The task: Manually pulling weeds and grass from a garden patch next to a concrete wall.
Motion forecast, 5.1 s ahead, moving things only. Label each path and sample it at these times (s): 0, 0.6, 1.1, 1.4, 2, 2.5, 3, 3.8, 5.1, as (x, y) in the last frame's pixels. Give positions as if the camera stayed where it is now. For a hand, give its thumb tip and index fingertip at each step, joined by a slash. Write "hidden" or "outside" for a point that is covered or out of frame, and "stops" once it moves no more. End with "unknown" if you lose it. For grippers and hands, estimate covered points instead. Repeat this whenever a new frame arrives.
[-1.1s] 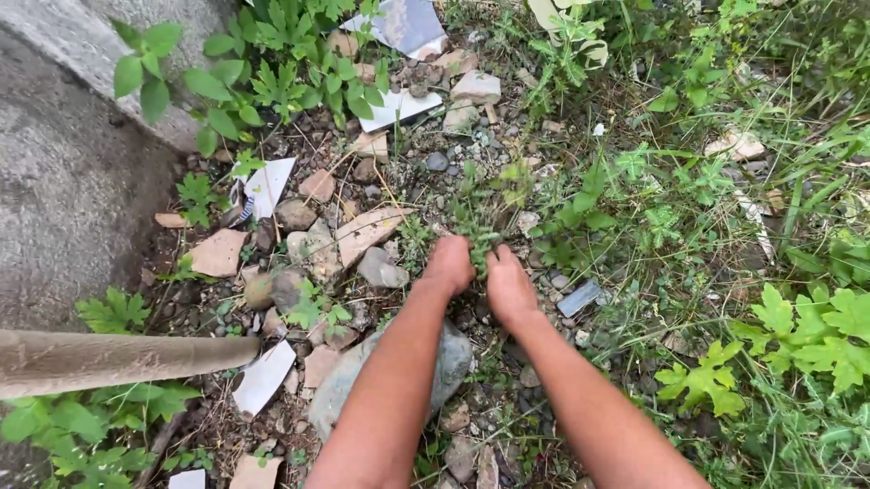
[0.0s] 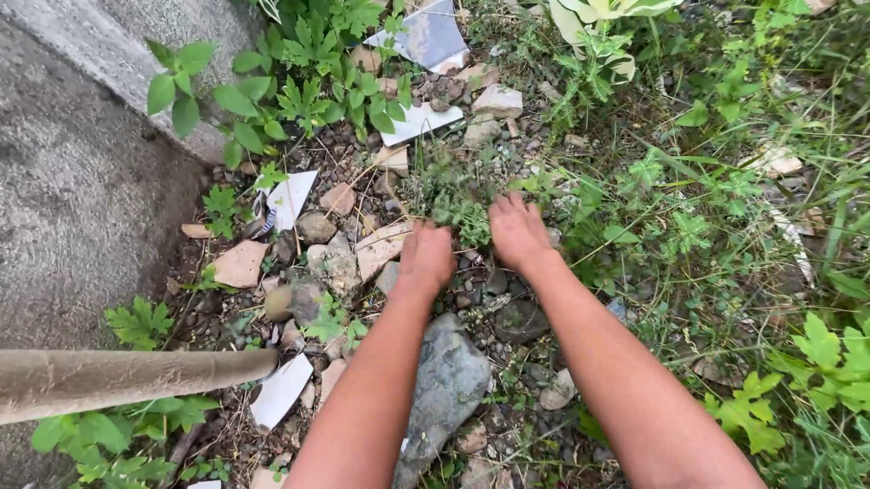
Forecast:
bunch of feathery green weeds: (469, 211) (483, 220) (474, 252) (496, 208) (444, 221) (485, 228) (654, 285) hidden hidden
left hand: (444, 257)/(444, 244) (415, 252)/(419, 237) (424, 248)/(417, 249) (428, 255)/(427, 253) (430, 260)/(433, 258) (431, 253)/(436, 254) (601, 334)/(595, 337) unknown
right hand: (503, 230)/(495, 215) (521, 239)/(520, 249) (512, 285)/(509, 273) (488, 253)/(490, 252) (438, 256)/(451, 257) (482, 279)/(481, 277) (618, 371)/(620, 333) unknown

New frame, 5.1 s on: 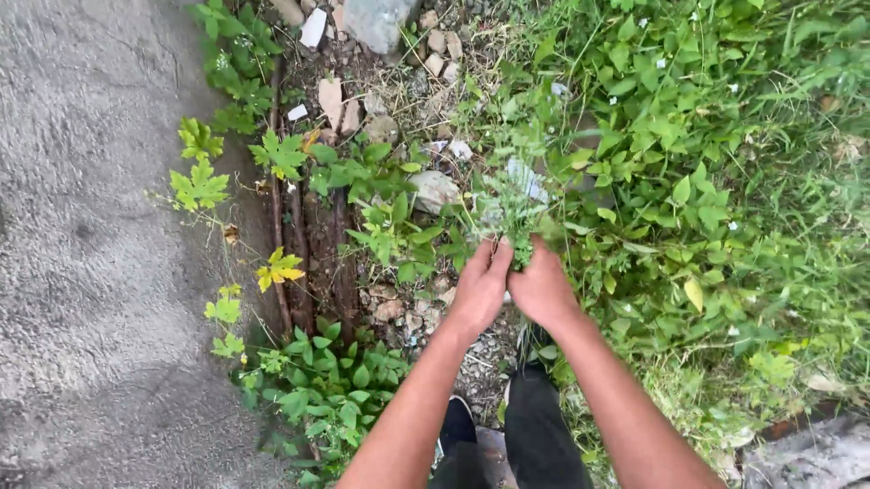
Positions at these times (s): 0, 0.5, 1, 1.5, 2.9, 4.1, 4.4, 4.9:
bunch of feathery green weeds: (518, 215) (505, 306) (669, 363) (733, 385) hidden hidden hidden hidden
left hand: (508, 239)/(494, 242) (483, 331)/(492, 316) (668, 395)/(655, 370) (725, 441)/(707, 399) outside (530, 421)/(527, 393) (596, 377)/(587, 361) (619, 409)/(615, 384)
right hand: (511, 266)/(531, 235) (482, 357)/(514, 327) (637, 386)/(654, 365) (757, 427)/(786, 391) outside (573, 444)/(567, 396) (632, 411)/(633, 386) (648, 409)/(638, 380)

